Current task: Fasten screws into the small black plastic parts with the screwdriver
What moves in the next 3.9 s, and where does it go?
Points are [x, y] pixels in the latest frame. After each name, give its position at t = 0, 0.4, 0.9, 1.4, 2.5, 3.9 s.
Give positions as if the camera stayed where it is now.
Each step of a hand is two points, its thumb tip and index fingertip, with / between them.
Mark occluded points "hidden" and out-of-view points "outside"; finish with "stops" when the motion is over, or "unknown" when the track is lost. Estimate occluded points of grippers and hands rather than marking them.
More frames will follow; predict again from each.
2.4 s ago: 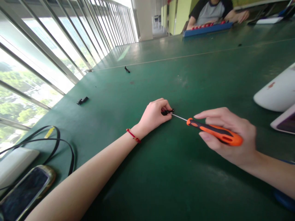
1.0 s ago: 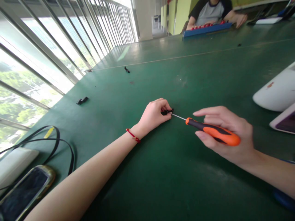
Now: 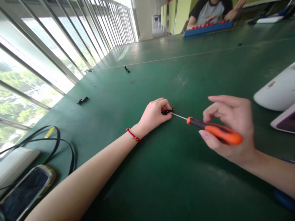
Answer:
orange and black screwdriver: [210, 128] [210, 128] [212, 123] [215, 129] [207, 120] [205, 116]
left hand: [169, 114]/[171, 113] [169, 114]/[171, 113] [168, 114]/[171, 112] [170, 114]/[171, 112] [174, 110]/[173, 111] [172, 117]/[172, 116]
right hand: [197, 131]/[205, 106] [196, 130]/[198, 112] [198, 131]/[214, 99] [200, 128]/[195, 125] [196, 120]/[193, 118] [195, 118]/[192, 116]

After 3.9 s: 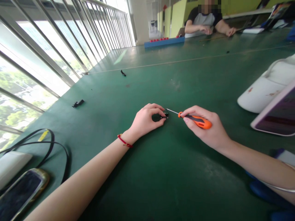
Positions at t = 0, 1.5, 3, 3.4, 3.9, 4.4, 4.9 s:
orange and black screwdriver: [192, 118] [188, 121] [201, 121] [199, 120] [200, 120] [201, 120] [201, 117]
small black plastic part: [164, 114] [81, 117] [160, 111] stops
left hand: [164, 119]/[165, 119] [80, 118]/[76, 117] [164, 111]/[166, 110] stops
right hand: [184, 120]/[182, 119] [181, 124]/[179, 120] [192, 121]/[193, 120] [190, 120]/[191, 121] [190, 119]/[192, 121] [191, 119]/[193, 121] [194, 118]/[190, 116]

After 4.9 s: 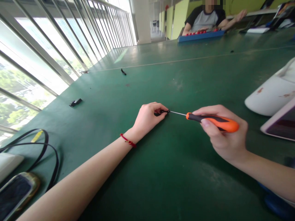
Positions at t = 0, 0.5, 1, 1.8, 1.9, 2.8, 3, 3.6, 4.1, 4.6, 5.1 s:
orange and black screwdriver: [208, 120] [207, 115] [207, 126] [209, 115] [210, 126] [210, 114] [209, 127] stops
right hand: [200, 121]/[196, 118] [200, 122]/[210, 104] [197, 124]/[207, 104] [201, 123]/[209, 103] [198, 126]/[209, 101] [198, 125]/[217, 101] [193, 126]/[199, 110] [194, 127]/[195, 120] [195, 125]/[195, 119] stops

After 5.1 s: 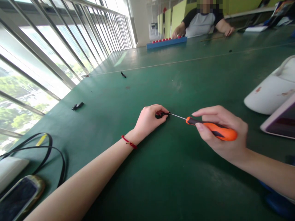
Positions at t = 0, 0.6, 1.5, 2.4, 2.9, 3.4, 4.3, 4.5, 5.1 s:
right hand: [195, 125]/[195, 119] [199, 124]/[202, 109] [198, 123]/[198, 115] [200, 119]/[200, 114] [199, 121]/[201, 114] [197, 124]/[202, 109] [197, 123]/[198, 115] [195, 126]/[207, 101] [196, 125]/[198, 115]

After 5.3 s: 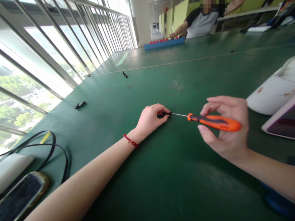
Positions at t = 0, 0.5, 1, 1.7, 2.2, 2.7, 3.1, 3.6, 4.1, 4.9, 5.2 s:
orange and black screwdriver: [209, 121] [208, 127] [208, 128] [211, 116] [208, 126] [209, 125] [210, 125] [209, 125] [209, 126] [208, 127] [210, 123]
right hand: [196, 127]/[208, 103] [196, 127]/[209, 101] [195, 127]/[194, 116] [197, 125]/[216, 97] [198, 125]/[206, 104] [197, 123]/[197, 114] [199, 121]/[201, 110] [197, 123]/[196, 117] [198, 123]/[198, 117] [198, 125]/[197, 123] [198, 126]/[212, 100]

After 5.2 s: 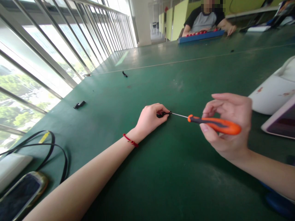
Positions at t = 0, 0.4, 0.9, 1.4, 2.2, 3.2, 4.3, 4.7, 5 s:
orange and black screwdriver: [209, 123] [206, 112] [206, 111] [207, 116] [208, 117] [210, 111] [210, 125] [210, 124] [207, 111]
right hand: [198, 125]/[212, 100] [200, 125]/[213, 101] [200, 125]/[215, 101] [199, 126]/[214, 100] [198, 123]/[205, 108] [203, 120]/[217, 98] [196, 122]/[201, 112] [194, 122]/[195, 114] [196, 122]/[206, 106]

